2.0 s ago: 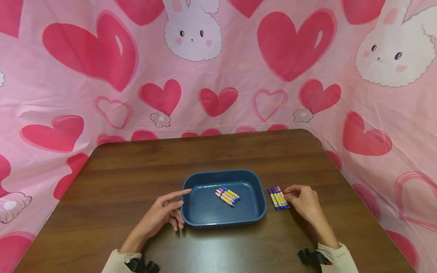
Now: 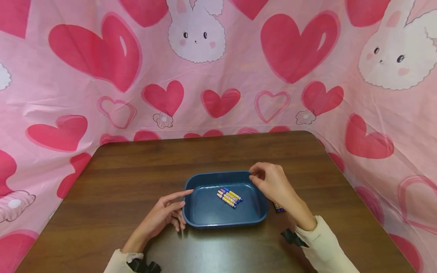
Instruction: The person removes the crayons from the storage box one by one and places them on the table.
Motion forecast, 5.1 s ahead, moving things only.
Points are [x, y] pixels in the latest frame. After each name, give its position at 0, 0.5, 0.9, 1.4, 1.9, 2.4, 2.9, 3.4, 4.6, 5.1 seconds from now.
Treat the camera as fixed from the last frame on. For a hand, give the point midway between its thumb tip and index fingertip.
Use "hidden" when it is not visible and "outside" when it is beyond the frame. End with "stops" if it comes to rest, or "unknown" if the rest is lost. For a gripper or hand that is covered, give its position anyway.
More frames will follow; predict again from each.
blue crayon: [234, 195] [234, 195] [231, 193] [233, 194] [232, 192] [232, 191] [233, 187] [235, 187] [266, 184] [285, 188]
right hand: [250, 177] [237, 185] [233, 193] [232, 196] [232, 194] [231, 193] [232, 189] [235, 190] [266, 187] [287, 190]

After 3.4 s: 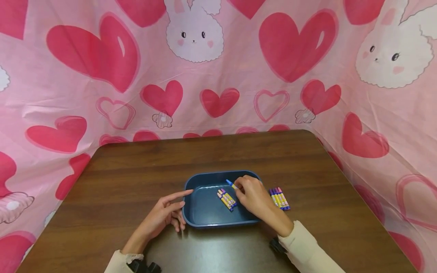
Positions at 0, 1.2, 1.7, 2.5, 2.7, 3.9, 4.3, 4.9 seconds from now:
blue crayon: [234, 187] [265, 183] [284, 187] [286, 197] stops
right hand: [234, 190] [265, 186] [286, 189] [289, 199] [289, 200] [291, 195] [282, 189] [247, 183]

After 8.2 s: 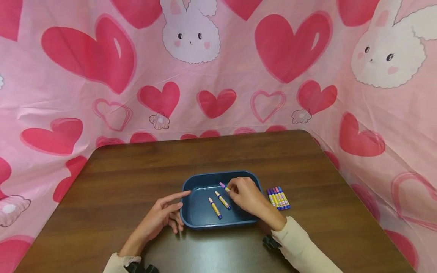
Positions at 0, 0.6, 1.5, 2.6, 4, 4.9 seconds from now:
light purple crayon: [228, 190] [235, 189] [267, 182] [286, 192] [286, 197] [286, 197]
right hand: [228, 192] [236, 193] [269, 185] [288, 195] [290, 198] [266, 190]

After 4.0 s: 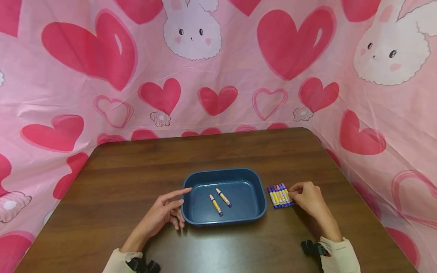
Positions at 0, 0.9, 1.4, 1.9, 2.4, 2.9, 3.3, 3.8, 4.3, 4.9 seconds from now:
cream crayon: [224, 198] [224, 198] [224, 198] [222, 197] [223, 198] [222, 197] [221, 193] [222, 190] [225, 184] [244, 179]
right hand: [291, 196] [267, 187] [233, 190] [221, 196] [224, 201] [222, 200] [221, 195] [221, 194] [225, 188] [245, 184]

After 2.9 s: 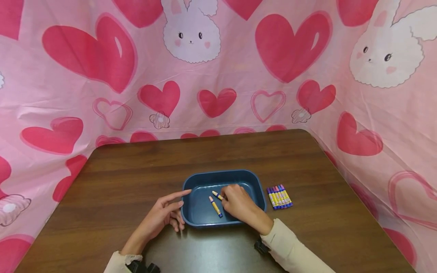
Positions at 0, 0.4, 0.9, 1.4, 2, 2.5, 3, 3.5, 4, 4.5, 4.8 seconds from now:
cream crayon: [221, 198] [221, 194] [221, 192] [225, 185] [243, 180] [268, 175] [284, 182] [288, 189] [288, 192] stops
right hand: [222, 201] [221, 196] [221, 195] [225, 189] [244, 185] [269, 178] [285, 183] [290, 191] [291, 195] stops

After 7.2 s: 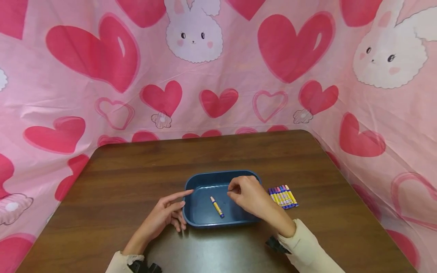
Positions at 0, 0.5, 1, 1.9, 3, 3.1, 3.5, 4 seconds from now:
pale pink crayon: [217, 207] [217, 206] [220, 205] [220, 204] [223, 190] [224, 189] [233, 186] [250, 182]
right hand: [228, 195] [218, 211] [222, 211] [219, 207] [222, 193] [224, 192] [232, 190] [251, 186]

